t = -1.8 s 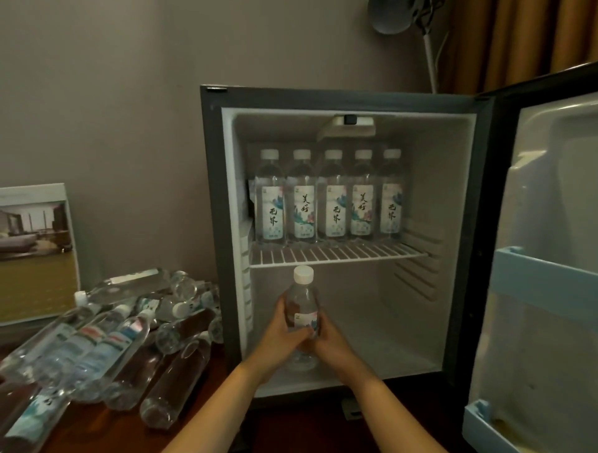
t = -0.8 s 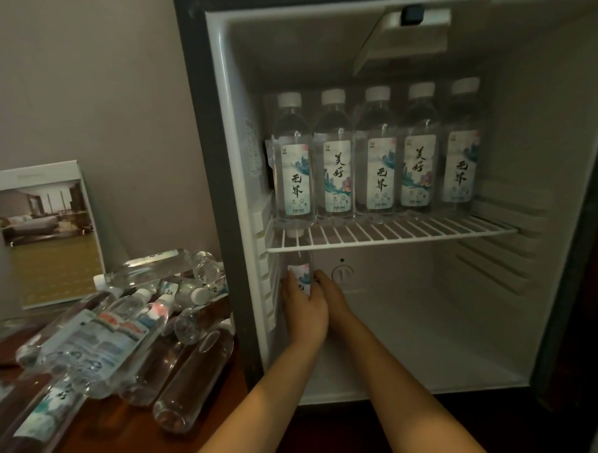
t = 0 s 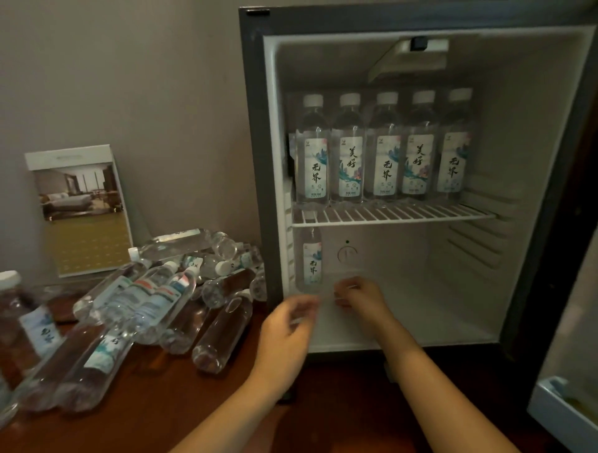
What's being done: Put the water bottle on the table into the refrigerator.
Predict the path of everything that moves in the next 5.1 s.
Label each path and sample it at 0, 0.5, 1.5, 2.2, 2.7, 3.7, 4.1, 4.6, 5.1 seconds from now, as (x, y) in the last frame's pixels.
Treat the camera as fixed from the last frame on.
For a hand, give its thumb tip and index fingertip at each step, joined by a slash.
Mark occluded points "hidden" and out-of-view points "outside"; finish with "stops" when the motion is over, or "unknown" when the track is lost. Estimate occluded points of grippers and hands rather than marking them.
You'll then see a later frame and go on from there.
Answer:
clear water bottle with white cap: (224, 332) (226, 329) (191, 394) (237, 393) (347, 315) (344, 257) (339, 254) stops
left hand: (312, 312)/(324, 301) (233, 352)/(216, 324) (164, 427)/(179, 406) (235, 436)/(242, 385) (355, 351)/(346, 307) (342, 290)/(332, 268) (338, 289)/(332, 261) (339, 290)/(328, 267) (316, 324)/(330, 315)
right hand: (334, 288)/(335, 289) (233, 363)/(232, 358) (205, 380)/(234, 329) (221, 423)/(249, 333) (339, 337)/(344, 305) (343, 271)/(349, 252) (335, 275)/(343, 250) (338, 276)/(340, 253) (332, 304)/(324, 304)

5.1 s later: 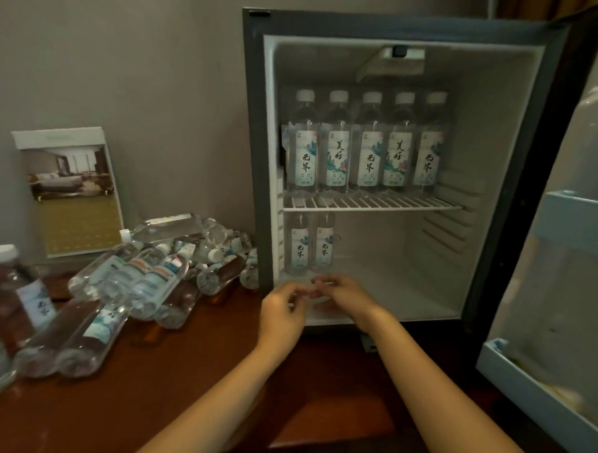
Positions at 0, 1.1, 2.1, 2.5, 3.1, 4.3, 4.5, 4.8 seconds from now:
clear water bottle with white cap: (163, 281) (159, 281) (171, 318) (213, 317) (294, 304) (354, 243) (350, 239) (349, 238)
left hand: (301, 299)/(314, 291) (157, 298)/(135, 288) (173, 343)/(137, 306) (207, 348)/(197, 315) (300, 345)/(285, 301) (343, 270)/(341, 245) (340, 265)/(338, 238) (339, 265)/(338, 239)
right hand: (316, 282)/(309, 283) (185, 289)/(182, 299) (156, 332)/(177, 307) (201, 346)/(218, 302) (289, 339)/(289, 303) (352, 253)/(360, 242) (348, 250)/(356, 239) (347, 248)/(354, 238)

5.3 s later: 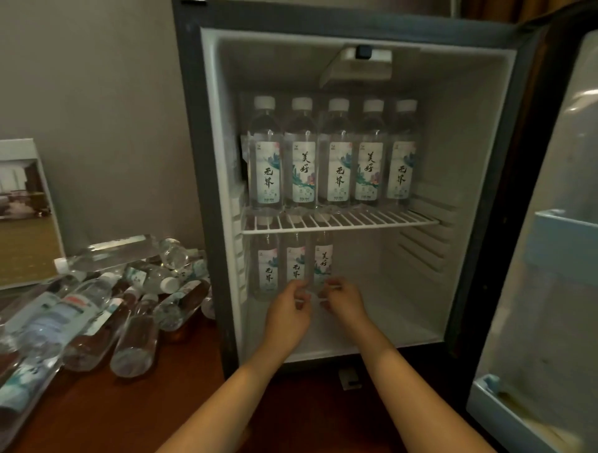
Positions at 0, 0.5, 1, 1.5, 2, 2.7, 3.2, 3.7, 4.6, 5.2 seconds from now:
clear water bottle with white cap: (137, 339) (137, 339) (136, 332) (132, 358) (139, 398) (135, 391) (203, 380) (345, 313) (352, 257) (348, 255)
left hand: (307, 298)/(309, 280) (196, 341)/(208, 338) (147, 340)/(131, 325) (135, 399)/(106, 357) (132, 445)/(129, 384) outside/(123, 377) outside/(188, 355) (355, 365)/(334, 294) (344, 297)/(342, 265) (344, 290)/(340, 259)
right hand: (325, 287)/(321, 283) (224, 355)/(217, 363) (160, 356)/(162, 355) (113, 361)/(129, 353) (136, 395)/(159, 355) (128, 435)/(155, 358) (189, 428)/(217, 345) (331, 349)/(344, 309) (345, 276)/(356, 257) (342, 272)/(351, 252)

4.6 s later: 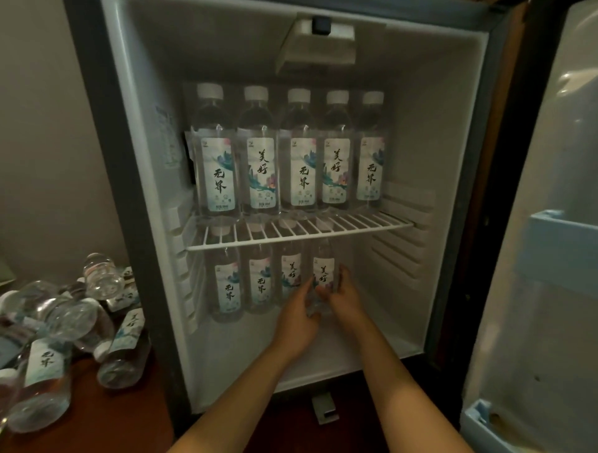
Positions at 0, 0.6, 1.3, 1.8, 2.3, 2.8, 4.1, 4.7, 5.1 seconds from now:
clear water bottle with white cap: (5, 392) (5, 392) (5, 392) (10, 396) (21, 439) outside (184, 432) (327, 322) (349, 290)
left hand: (316, 311)/(312, 276) (316, 304)/(311, 269) (211, 382)/(227, 376) outside outside outside outside (344, 364)/(330, 316) (353, 314)/(349, 289)
right hand: (316, 287)/(327, 264) (313, 282)/(322, 259) (242, 365)/(235, 381) outside outside outside outside/(161, 427) (321, 350)/(334, 306) (345, 303)/(358, 283)

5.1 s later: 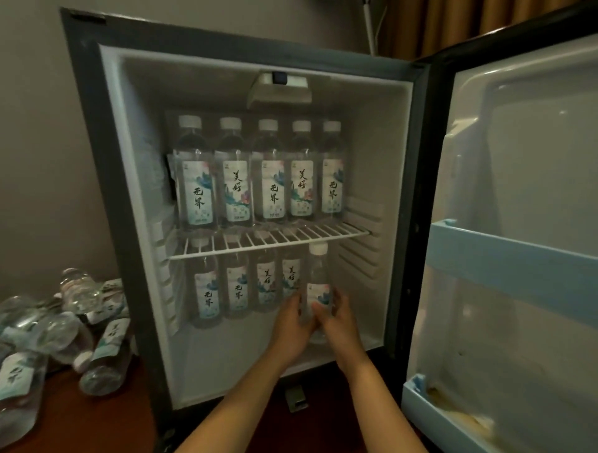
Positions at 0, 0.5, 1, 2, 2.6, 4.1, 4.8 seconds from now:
clear water bottle with white cap: (318, 292) (322, 270) stops
clear water bottle with white cap: outside outside outside outside outside outside (251, 336)
left hand: (320, 313)/(317, 291) (311, 304)/(313, 277) (313, 300)/(312, 269) (131, 409)/(149, 398) outside outside/(14, 444) (270, 395)/(242, 326)
right hand: (314, 304)/(325, 286) (320, 280)/(333, 265) (317, 276)/(324, 260) (182, 370)/(174, 377) outside outside/(90, 392) (233, 367)/(250, 327)

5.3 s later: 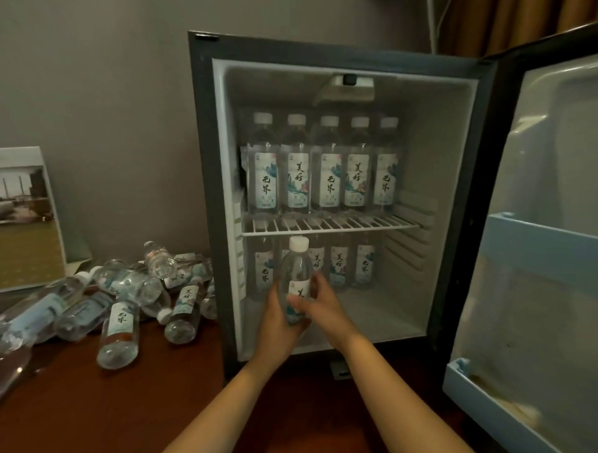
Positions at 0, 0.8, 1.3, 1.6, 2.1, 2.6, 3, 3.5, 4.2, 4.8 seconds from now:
clear water bottle with white cap: (296, 281) (263, 269) (262, 270) (260, 278) stops
clear water bottle with white cap: (11, 364) (11, 364) (11, 364) (11, 364) (11, 364) outside (19, 395) (44, 410) (99, 416) (178, 378)
left hand: (314, 313)/(286, 272) (276, 317)/(251, 283) (276, 328)/(258, 292) (261, 353)/(276, 339) (95, 371)/(110, 358) outside (16, 428)/outside outside (48, 446)/(42, 417) (157, 431)/(157, 384)
right hand: (288, 299)/(296, 274) (257, 282)/(268, 265) (253, 282)/(274, 263) (279, 290)/(280, 291) (169, 340)/(164, 353) (62, 402)/(54, 414) (54, 416)/(49, 416) (23, 421)/(19, 419) (55, 410)/(61, 416) (157, 427)/(165, 362)

